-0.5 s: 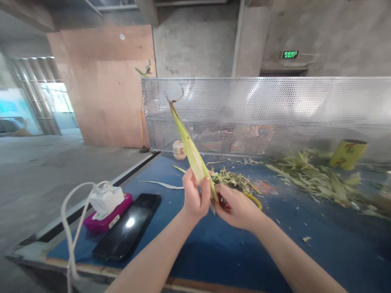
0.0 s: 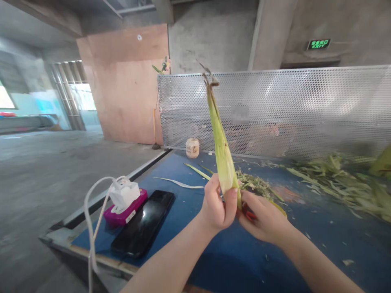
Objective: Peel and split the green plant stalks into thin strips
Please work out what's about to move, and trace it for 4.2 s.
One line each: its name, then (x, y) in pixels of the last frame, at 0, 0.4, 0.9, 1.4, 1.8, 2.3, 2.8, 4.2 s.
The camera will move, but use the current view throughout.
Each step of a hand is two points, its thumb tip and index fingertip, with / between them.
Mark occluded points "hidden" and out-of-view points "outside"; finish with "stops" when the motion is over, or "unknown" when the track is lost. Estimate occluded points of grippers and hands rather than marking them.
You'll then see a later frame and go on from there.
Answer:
pale green corn husk: (222, 151) (241, 148) (259, 157) (254, 159) (253, 154) (249, 152) (246, 155) (243, 161)
left hand: (235, 194)/(228, 177) (243, 191)/(225, 164) (245, 187)/(233, 163) (244, 186)/(233, 171) (245, 190)/(232, 171) (243, 191)/(230, 170) (243, 193)/(230, 169) (238, 183)/(228, 166)
right hand: (241, 209)/(241, 212) (237, 197)/(237, 191) (243, 180)/(246, 177) (242, 182)/(242, 178) (242, 187)/(241, 180) (242, 187)/(243, 185) (241, 190)/(241, 187) (239, 182)/(239, 184)

